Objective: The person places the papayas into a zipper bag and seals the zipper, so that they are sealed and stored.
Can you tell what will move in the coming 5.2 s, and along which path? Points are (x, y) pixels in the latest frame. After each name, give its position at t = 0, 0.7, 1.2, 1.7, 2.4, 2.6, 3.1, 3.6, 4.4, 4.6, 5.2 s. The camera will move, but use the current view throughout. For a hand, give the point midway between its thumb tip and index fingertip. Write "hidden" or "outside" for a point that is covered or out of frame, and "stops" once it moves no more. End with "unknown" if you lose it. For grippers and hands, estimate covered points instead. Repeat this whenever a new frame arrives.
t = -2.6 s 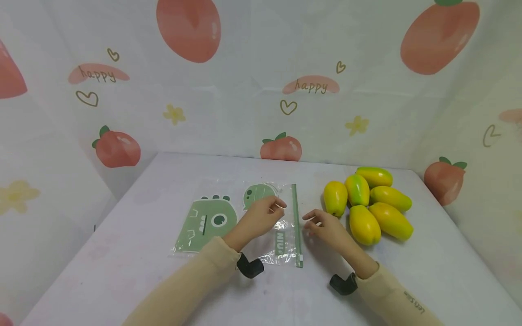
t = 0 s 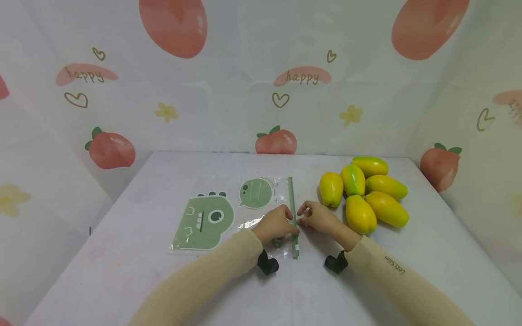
left hand: (293, 228) (289, 224) (292, 223) (286, 222) (281, 212) (280, 207) (279, 196) (280, 196) (284, 198) stops

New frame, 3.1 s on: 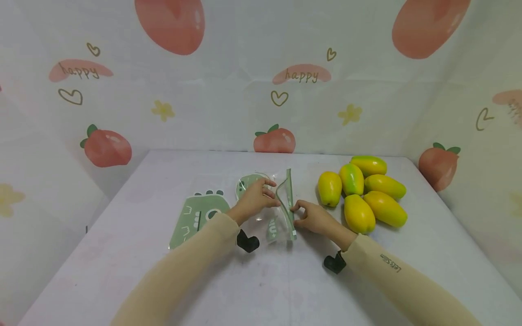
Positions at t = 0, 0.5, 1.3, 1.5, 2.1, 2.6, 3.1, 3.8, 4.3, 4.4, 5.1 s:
right hand: (291, 219) (292, 219) (291, 219) (291, 219) (291, 219) (291, 218) (290, 217) (305, 192) (328, 184) (331, 185) (355, 191)

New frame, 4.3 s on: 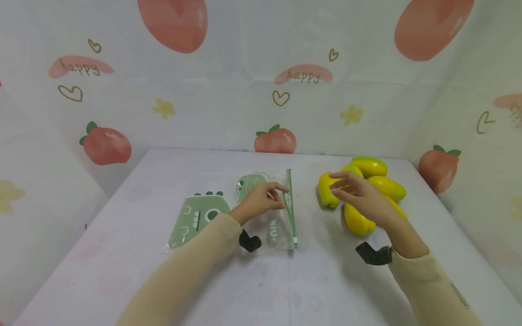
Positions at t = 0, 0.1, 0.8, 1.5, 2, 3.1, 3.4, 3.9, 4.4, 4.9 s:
yellow papaya: (359, 217) (359, 217) (359, 217) (359, 215) (358, 215) (350, 215) (351, 217) (357, 213) (356, 203) (334, 200)
right hand: (329, 184) (332, 185) (356, 192) (357, 210) (355, 212) (353, 217) (354, 218) (362, 213) (359, 203) (337, 201)

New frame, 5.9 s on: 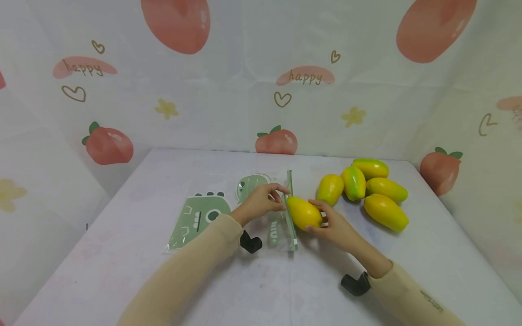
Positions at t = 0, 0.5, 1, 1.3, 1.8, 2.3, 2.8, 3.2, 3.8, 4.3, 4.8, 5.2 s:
yellow papaya: (303, 214) (298, 212) (293, 209) (291, 208) (286, 207) (283, 206) (281, 205) (278, 204) (275, 202) stops
right hand: (306, 214) (302, 212) (298, 208) (301, 208) (298, 207) (296, 208) (294, 210) (293, 212) (291, 211) (290, 211) (299, 202) (310, 191)

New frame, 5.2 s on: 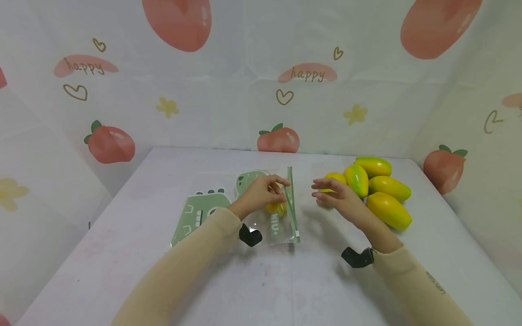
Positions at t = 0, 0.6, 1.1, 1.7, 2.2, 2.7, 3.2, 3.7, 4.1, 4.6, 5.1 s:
yellow papaya: (332, 187) (332, 187) (332, 187) (330, 189) (327, 187) (325, 186) (324, 186) (321, 187) (324, 180) (319, 182) (310, 197)
right hand: (313, 190) (329, 177) (338, 175) (335, 180) (330, 183) (328, 184) (327, 185) (324, 183) (327, 176) (322, 180) (312, 196)

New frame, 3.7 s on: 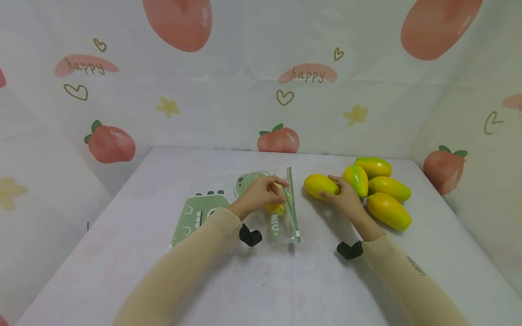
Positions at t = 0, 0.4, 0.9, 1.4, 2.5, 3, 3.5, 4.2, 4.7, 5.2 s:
yellow papaya: (321, 187) (324, 180) (319, 183) (310, 197) (299, 204) (290, 208) (283, 209) (275, 209) stops
right hand: (324, 184) (327, 176) (322, 180) (313, 197) (301, 204) (296, 206) (295, 208) (291, 211) (290, 216) (295, 210)

